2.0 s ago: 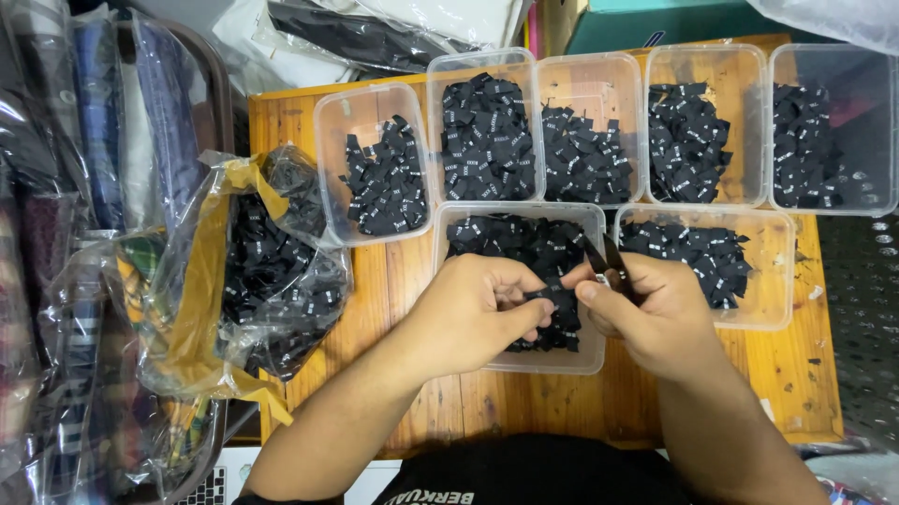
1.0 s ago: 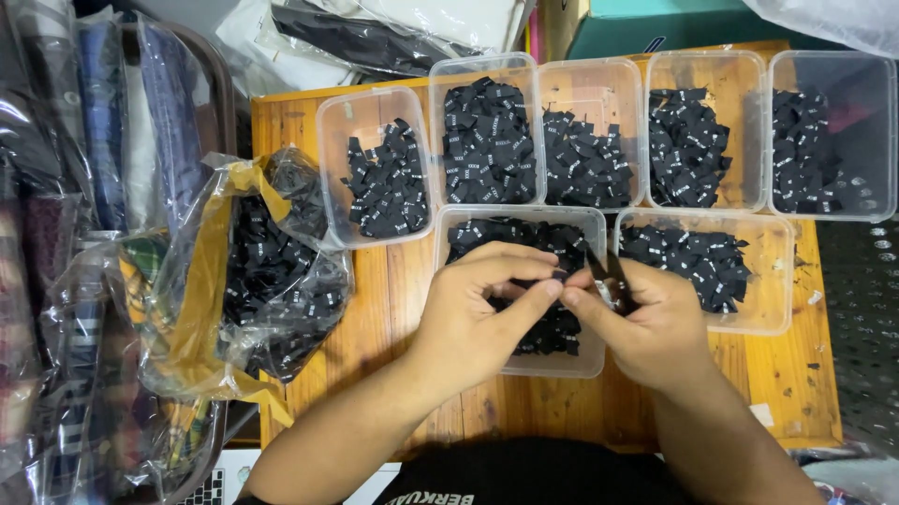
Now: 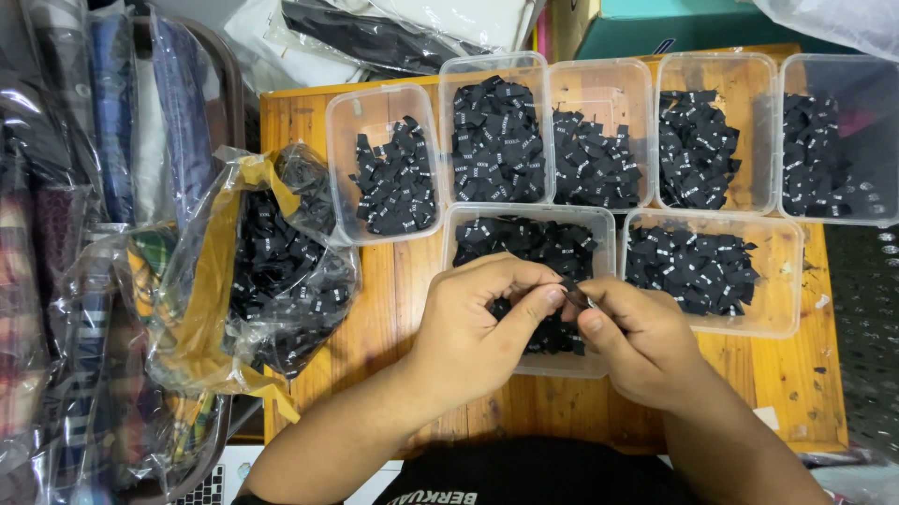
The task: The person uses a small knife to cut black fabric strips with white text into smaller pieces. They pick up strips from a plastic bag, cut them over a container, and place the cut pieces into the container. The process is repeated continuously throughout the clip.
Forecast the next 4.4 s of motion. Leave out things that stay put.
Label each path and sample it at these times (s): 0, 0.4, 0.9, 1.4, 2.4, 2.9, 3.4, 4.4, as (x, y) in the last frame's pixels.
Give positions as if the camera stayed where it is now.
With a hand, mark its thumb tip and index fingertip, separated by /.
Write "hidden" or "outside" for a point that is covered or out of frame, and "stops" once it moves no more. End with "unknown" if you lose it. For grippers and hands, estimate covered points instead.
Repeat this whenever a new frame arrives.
small black thread snips: (583, 300) (582, 301) (580, 303) (622, 295) (622, 264) (623, 259) (622, 258) (604, 280)
small black fabric label: (563, 288) (564, 290) (565, 294) (537, 268) hidden hidden hidden hidden
left hand: (560, 280)/(566, 287) (557, 289)/(567, 295) (557, 291)/(566, 297) (531, 279)/(558, 248) (423, 189)/(431, 166) (501, 267)/(517, 266) (531, 268)/(539, 270) (538, 272)/(544, 258)
right hand: (586, 305)/(560, 313) (585, 300)/(562, 323) (584, 303)/(564, 328) (646, 283)/(592, 245) (618, 282)/(607, 259) (609, 276)/(629, 222) (616, 280)/(623, 242) (603, 301)/(596, 263)

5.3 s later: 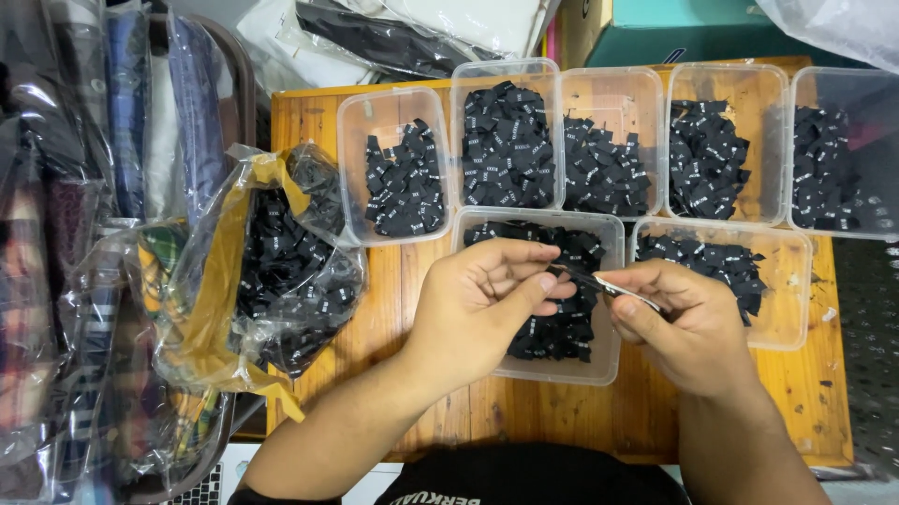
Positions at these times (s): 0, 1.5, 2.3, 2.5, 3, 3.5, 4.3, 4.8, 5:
left hand: (553, 282)/(558, 256) (549, 279)/(553, 265) (555, 280)/(559, 262) (551, 272)/(554, 256) (547, 284)/(562, 262) (555, 279)/(537, 260) (553, 275)/(549, 263) (558, 283)/(547, 252) (558, 286)/(546, 256)
right hand: (617, 304)/(600, 281) (642, 298)/(620, 268) (646, 299)/(621, 270) (639, 300)/(617, 270) (636, 301)/(614, 271) (631, 297)/(607, 268) (625, 305)/(600, 284) (614, 313)/(602, 291) (612, 316)/(604, 291)

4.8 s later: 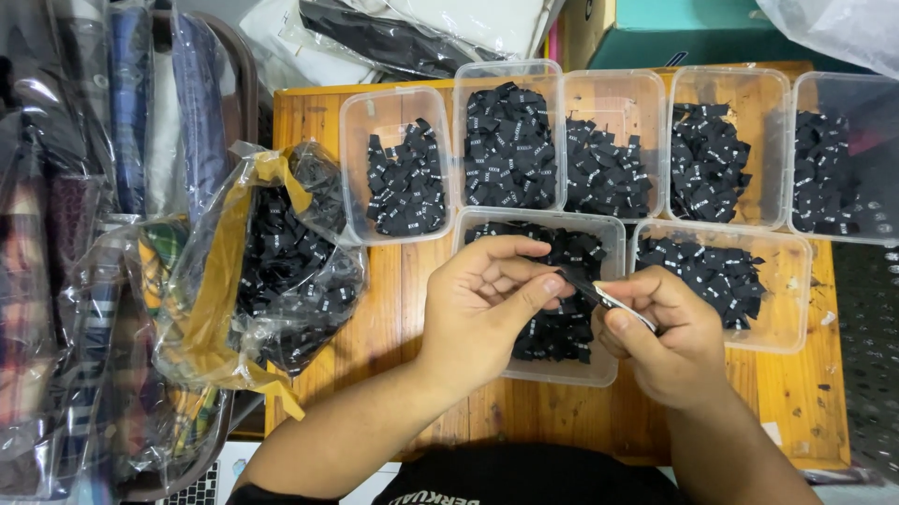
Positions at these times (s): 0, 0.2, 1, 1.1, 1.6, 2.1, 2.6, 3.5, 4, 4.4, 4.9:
small black thread snips: (608, 300) (611, 303) (610, 309) (610, 309) (612, 310) (609, 308) (611, 311) (611, 309) (614, 309) (617, 288) (651, 292)
small black fabric label: (559, 276) (563, 279) (564, 284) (564, 284) (566, 286) (566, 291) (566, 291) (568, 288) (567, 290) (562, 281) (582, 299)
left hand: (559, 284)/(548, 254) (559, 288)/(547, 257) (563, 294)/(551, 262) (563, 294)/(551, 262) (563, 294)/(550, 259) (566, 300)/(551, 262) (567, 304)/(550, 262) (564, 299)/(549, 261) (561, 296)/(549, 261) (544, 280)/(545, 261) (569, 308)/(573, 271)
right hand: (615, 315)/(603, 293) (612, 318)/(605, 293) (611, 326)/(605, 299) (610, 326)/(603, 300) (612, 324)/(608, 301) (612, 325)/(607, 302) (609, 325)/(606, 305) (609, 326)/(607, 301) (614, 319)/(609, 303) (631, 310)/(616, 291) (600, 296)/(606, 269)

